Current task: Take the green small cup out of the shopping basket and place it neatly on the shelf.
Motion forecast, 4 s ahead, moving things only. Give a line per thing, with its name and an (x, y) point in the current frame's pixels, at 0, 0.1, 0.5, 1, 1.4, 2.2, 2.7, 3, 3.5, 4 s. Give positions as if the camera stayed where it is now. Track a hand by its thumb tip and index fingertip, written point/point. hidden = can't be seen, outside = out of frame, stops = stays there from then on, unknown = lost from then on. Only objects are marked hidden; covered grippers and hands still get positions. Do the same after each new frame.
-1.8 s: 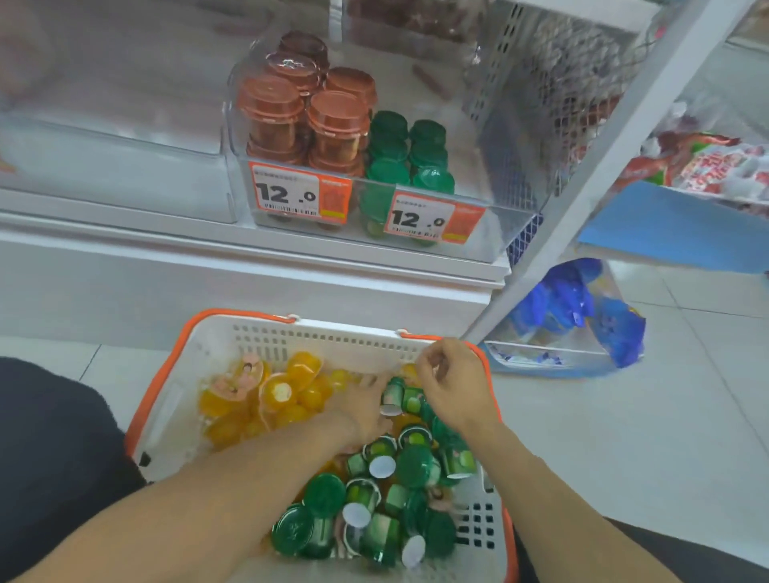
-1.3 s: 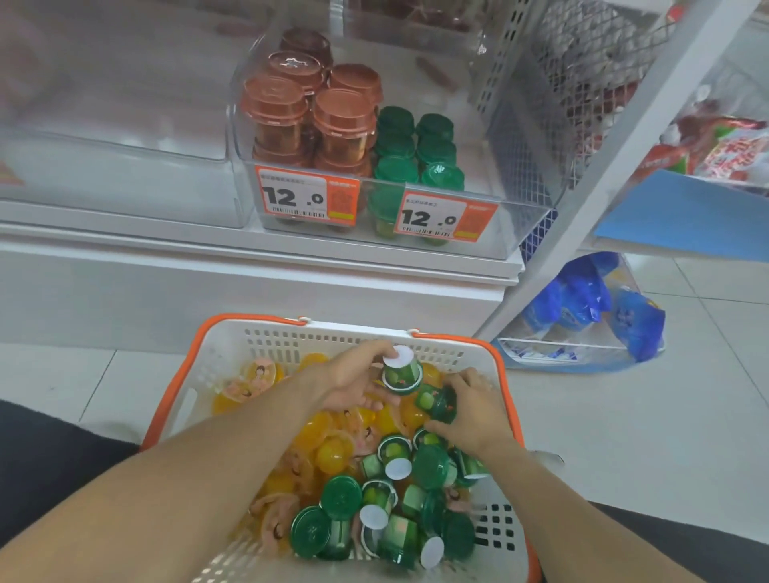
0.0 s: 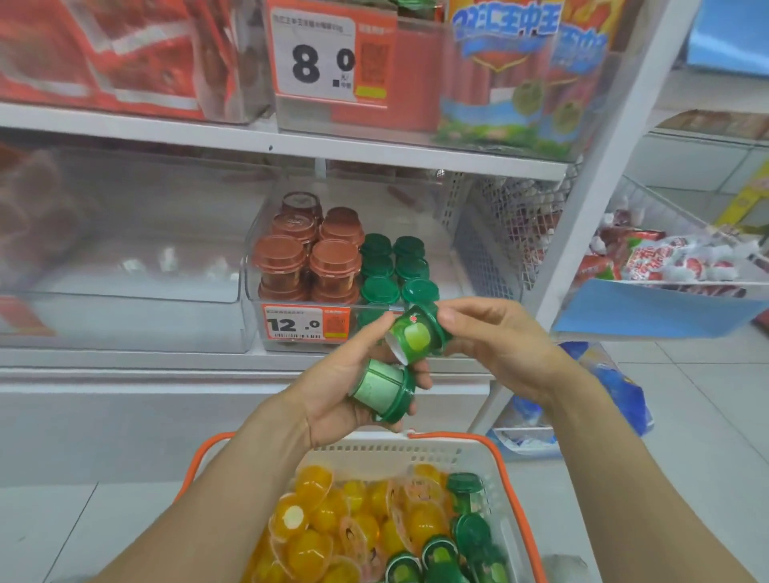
small green cup: (416, 334) (425, 307) (462, 281) (460, 314) (470, 330) stops
small green cup: (384, 391) (388, 379) (401, 395) (404, 401) (408, 403) (385, 314) (388, 294) (420, 261) (455, 273) (452, 288)
left hand: (399, 314)/(431, 364) (399, 311)/(426, 355) (417, 356)/(429, 378) (417, 365)/(428, 384) (421, 369)/(434, 387) (385, 279)/(425, 285) (380, 295)/(401, 309) (386, 306)/(411, 331) (411, 343)/(426, 366) (406, 349)/(419, 369)
right hand: (437, 316)/(424, 315) (449, 295)/(441, 283) (472, 281)/(451, 253) (465, 298)/(448, 299) (466, 300)/(456, 302) (428, 332)/(403, 292) (390, 272)/(390, 272) (423, 244)/(420, 241) (455, 274)/(468, 263) (447, 286)/(459, 274)

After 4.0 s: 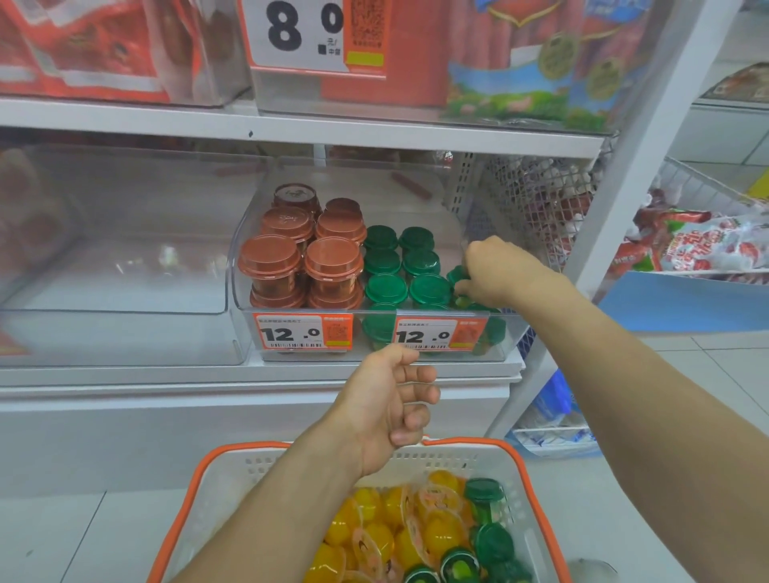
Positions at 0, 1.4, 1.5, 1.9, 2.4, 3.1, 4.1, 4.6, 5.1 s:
small green cup: hidden outside outside outside outside (495, 479) (486, 319) (467, 247) (455, 258)
small green cup: outside outside outside outside outside outside (470, 386) (436, 371) (408, 389)
left hand: (417, 359)/(432, 382) (419, 376)/(432, 395) (413, 377)/(424, 397) (383, 530)/(377, 510) outside/(416, 549) outside/(427, 565) (482, 319)/(502, 338) (446, 314)/(463, 347) (419, 342)/(451, 373)
right hand: (461, 283)/(474, 269) (473, 283)/(473, 277) (468, 267)/(477, 266) (417, 441)/(448, 453) outside/(452, 574) (510, 481)/(487, 467) (495, 295)/(481, 293) (473, 240)/(476, 222) (456, 267)/(461, 251)

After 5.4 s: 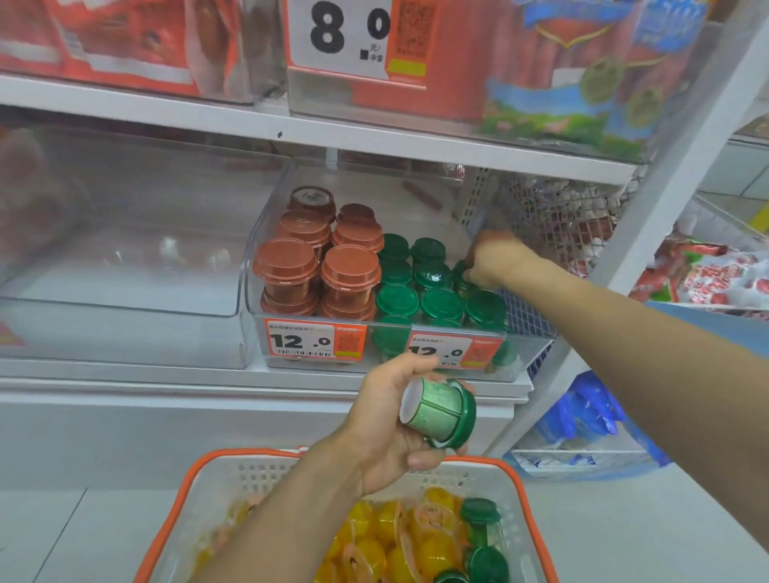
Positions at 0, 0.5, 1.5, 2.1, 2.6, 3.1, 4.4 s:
small green cup: (437, 411) (431, 408) (498, 339) (463, 238) (460, 256) stops
left hand: (450, 367)/(471, 393) (438, 367)/(466, 387) (490, 394)/(474, 327) (443, 405)/(449, 416) (450, 432)/(456, 440) (442, 431)/(447, 439) outside/(450, 568)
right hand: (470, 271)/(482, 263) (467, 263)/(473, 259) (512, 330)/(496, 304) (461, 246)/(464, 234) (472, 252)/(474, 238) (474, 243)/(465, 244) outside/(488, 520)

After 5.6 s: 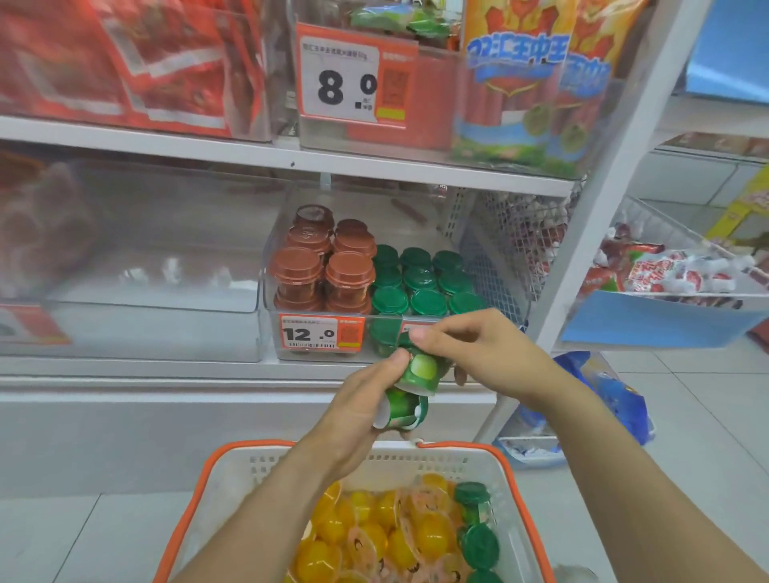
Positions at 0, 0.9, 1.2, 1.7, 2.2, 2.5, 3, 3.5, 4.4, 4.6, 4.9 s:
small green cup: (422, 365) (388, 236) stops
small green cup: (400, 409) (365, 403) (373, 411) (390, 386) (426, 353) (447, 323) (423, 263) (422, 245) stops
left hand: (413, 351)/(438, 364) (343, 356)/(386, 372) (355, 365)/(397, 380) (388, 356)/(415, 353) (427, 326)/(471, 330) (448, 324)/(444, 326) (415, 354)/(412, 354) (402, 390)/(399, 396) (394, 523)/(379, 518) outside outside
right hand: (410, 333)/(410, 354) (378, 238)/(381, 225) (376, 236)/(386, 225) (417, 254)/(412, 251) (453, 343)/(433, 311) (474, 308)/(458, 278) (431, 249)/(436, 236) (416, 239)/(419, 232) (413, 444)/(420, 438) (429, 572)/(437, 563) outside

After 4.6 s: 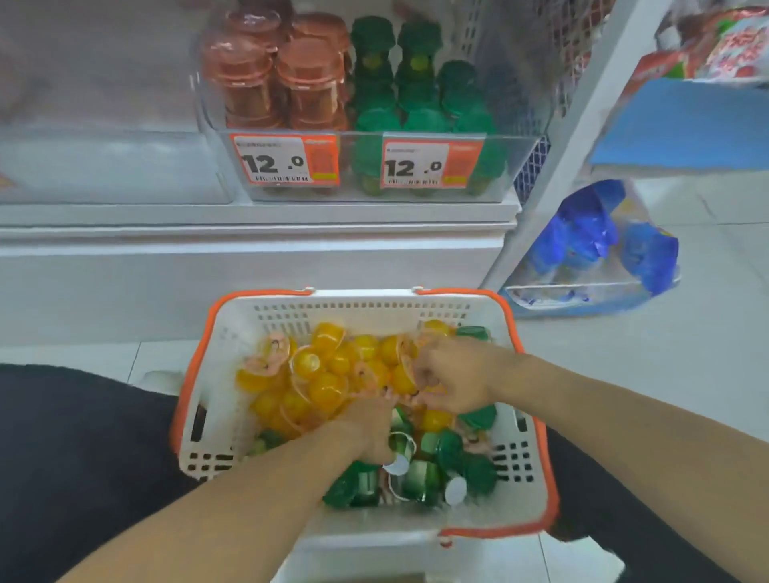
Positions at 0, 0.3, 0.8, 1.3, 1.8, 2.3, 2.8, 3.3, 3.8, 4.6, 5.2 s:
small green cup: (399, 452) (399, 452) (381, 457) (350, 341) (347, 203) (405, 39) (466, 32) (460, 52) (465, 47) stops
small green cup: (361, 449) (361, 451) (332, 379) (301, 384) (323, 271) (376, 125) (412, 178) (413, 186) (406, 145) (390, 73) (390, 36)
left hand: (389, 458)/(388, 417) (371, 447)/(362, 427) (333, 366)/(338, 372) (334, 350)/(334, 385) (344, 204)/(380, 251) (402, 25)/(443, 105) (427, 136)/(432, 171) (417, 145)/(428, 176) (426, 119)/(441, 124) (397, 99)/(364, 81) (382, 150)/(386, 147)
right hand: (419, 395)/(428, 389) (415, 430)/(429, 417) (380, 476)/(386, 428) (367, 371)/(359, 328) (363, 197)/(362, 184) outside/(412, 21) (470, 24)/(471, 7) (462, 31)/(456, 29) (422, 103)/(405, 100) (413, 35)/(406, 67) (396, 37)/(404, 21)

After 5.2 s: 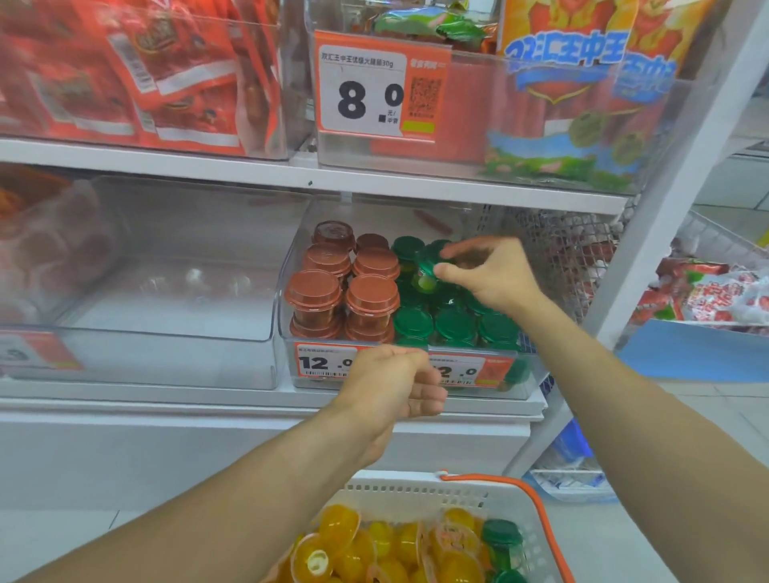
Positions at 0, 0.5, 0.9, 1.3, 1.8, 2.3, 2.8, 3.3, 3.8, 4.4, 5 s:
small green cup: (431, 267) (414, 279) stops
small green cup: hidden hidden hidden hidden outside outside (425, 477) (443, 339) (456, 312) (450, 282) (451, 284)
small green cup: outside outside outside outside outside outside (375, 543) (418, 418) (440, 384) (442, 396) (441, 397)
left hand: (429, 365)/(433, 363) (422, 379)/(425, 378) (423, 396)/(428, 406) (374, 531)/(356, 542) outside outside/(379, 571) (382, 477)/(403, 485) (435, 313)/(473, 355) (440, 316)/(463, 354) (436, 361)/(451, 386) (432, 356)/(449, 381)
right hand: (436, 268)/(442, 258) (413, 276)/(414, 269) (420, 268)/(417, 256) (421, 406)/(426, 412) outside outside (424, 419)/(401, 453) (441, 312)/(422, 314) (475, 303)/(458, 286) (453, 283)/(455, 266) (459, 272)/(453, 267)

